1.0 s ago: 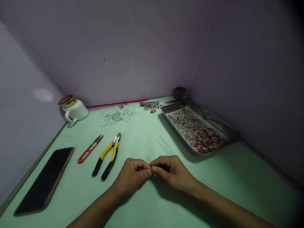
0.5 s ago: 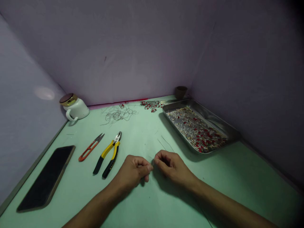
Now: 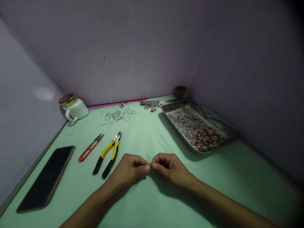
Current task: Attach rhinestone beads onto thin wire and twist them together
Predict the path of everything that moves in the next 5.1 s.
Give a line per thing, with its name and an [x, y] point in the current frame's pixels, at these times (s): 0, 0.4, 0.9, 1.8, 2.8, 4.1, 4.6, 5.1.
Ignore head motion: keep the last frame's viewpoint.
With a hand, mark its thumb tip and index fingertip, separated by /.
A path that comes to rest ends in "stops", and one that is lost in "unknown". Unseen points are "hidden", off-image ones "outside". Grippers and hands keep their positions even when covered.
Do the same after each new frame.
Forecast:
yellow and black pliers: [112, 148] [112, 148] [112, 148] [112, 148] [112, 148] [112, 148] [115, 151] [131, 172]
thin bent wire with a small bead: [151, 165] [150, 166] [149, 166] [149, 162] [162, 141] stops
short thin wire: [161, 145] [161, 145] [161, 145] [161, 145] [161, 146] [148, 159] [149, 165] [151, 163]
left hand: [150, 168]/[149, 172] [151, 167]/[150, 171] [149, 165]/[147, 169] [147, 161]/[144, 167] [141, 161]/[142, 149] [111, 161]/[108, 160] [109, 165]/[113, 156] [115, 193]/[126, 166]
right hand: [152, 166]/[153, 170] [152, 165]/[148, 166] [154, 168]/[154, 173] [182, 133]/[181, 137] [173, 146]/[172, 146] [157, 162]/[158, 170] [158, 169]/[156, 172] [159, 168]/[157, 172]

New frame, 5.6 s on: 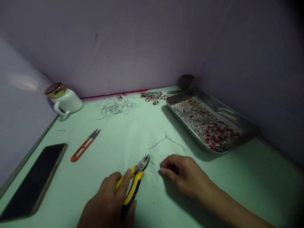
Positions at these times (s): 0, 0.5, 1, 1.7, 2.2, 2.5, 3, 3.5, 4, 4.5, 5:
yellow and black pliers: [134, 177] [135, 178] [135, 177] [121, 168] [125, 175] [125, 172] [136, 181] [135, 180] [122, 172] [121, 172] [129, 176]
short thin wire: [156, 165] [162, 171] [166, 173] [153, 164] [154, 163] [154, 164] [155, 166] [155, 167] [153, 166] [155, 164] [156, 164]
left hand: [124, 197]/[131, 171] [125, 198]/[131, 173] [126, 197]/[131, 171] [115, 189]/[117, 164] [115, 194]/[121, 168] [115, 194]/[121, 166] [120, 204]/[132, 173] [119, 204]/[132, 174] [114, 190]/[118, 166] [114, 190]/[119, 164] [115, 196]/[127, 167]
right hand: [163, 170]/[162, 173] [184, 185]/[174, 173] [188, 180]/[185, 183] [175, 172]/[173, 178] [173, 174]/[173, 180] [172, 174]/[173, 179] [173, 179]/[173, 185] [173, 178]/[174, 187] [174, 178]/[176, 188] [174, 177]/[173, 185] [171, 179]/[169, 181]

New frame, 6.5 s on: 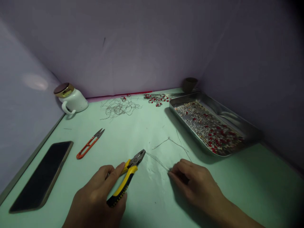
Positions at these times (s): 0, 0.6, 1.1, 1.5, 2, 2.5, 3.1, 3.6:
yellow and black pliers: [128, 172] [129, 172] [132, 170] [131, 169] [134, 172] [138, 175] [118, 153] [132, 141]
left hand: [118, 190]/[125, 163] [120, 189]/[128, 164] [124, 187]/[130, 162] [122, 185]/[128, 162] [125, 190]/[132, 164] [126, 194]/[136, 167] [113, 161]/[115, 148] [139, 153]/[142, 151]
right hand: [174, 173]/[174, 181] [185, 182]/[177, 188] [185, 181]/[176, 189] [184, 179]/[177, 189] [182, 177]/[176, 188] [183, 178]/[175, 186] [172, 178]/[174, 183] [177, 185]/[178, 181]

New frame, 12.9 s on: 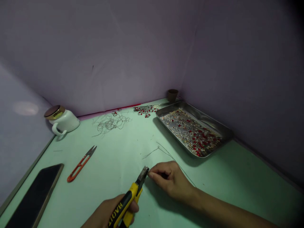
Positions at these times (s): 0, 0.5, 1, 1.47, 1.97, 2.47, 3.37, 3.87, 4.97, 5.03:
yellow and black pliers: hidden [124, 183] [110, 155] [108, 157] stops
thin bent wire with a small bead: [158, 148] [158, 148] [158, 148] [161, 149] [154, 157] [150, 159] [145, 166] [145, 166] [143, 176] [143, 176]
short thin wire: [148, 174] [150, 162] [155, 152] [172, 133] [159, 147] [153, 160] [153, 167] [153, 168] [149, 177] [149, 177]
right hand: [151, 174]/[149, 183] [151, 166]/[150, 174] [158, 153]/[157, 156] [177, 135]/[173, 136] [162, 148]/[161, 153] [156, 164]/[155, 169] [157, 171]/[152, 171] [156, 172]/[153, 172] [156, 185]/[150, 187] [156, 185]/[150, 188]

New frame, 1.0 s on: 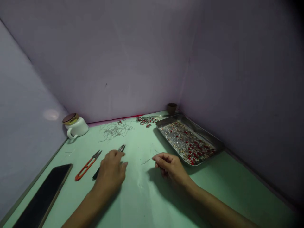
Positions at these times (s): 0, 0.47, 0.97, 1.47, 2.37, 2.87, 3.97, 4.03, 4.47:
thin bent wire with a small bead: [152, 158] [157, 154] [151, 159] [147, 158] [143, 161] [143, 162] [141, 169] stops
short thin wire: [153, 156] [167, 141] [157, 153] [151, 164] [150, 170] [150, 171] [146, 178] stops
left hand: [124, 161]/[125, 155] [150, 158]/[152, 159] [145, 162]/[146, 163] [144, 167]/[144, 170] [149, 171]/[147, 178] [148, 171]/[146, 177] [144, 170]/[146, 174] [144, 171]/[146, 175] [143, 173]/[145, 177]
right hand: [155, 157]/[154, 161] [170, 142]/[169, 144] [158, 153]/[158, 158] [153, 166]/[152, 172] [153, 173]/[150, 173] [153, 174]/[150, 174] [152, 185]/[147, 188] stops

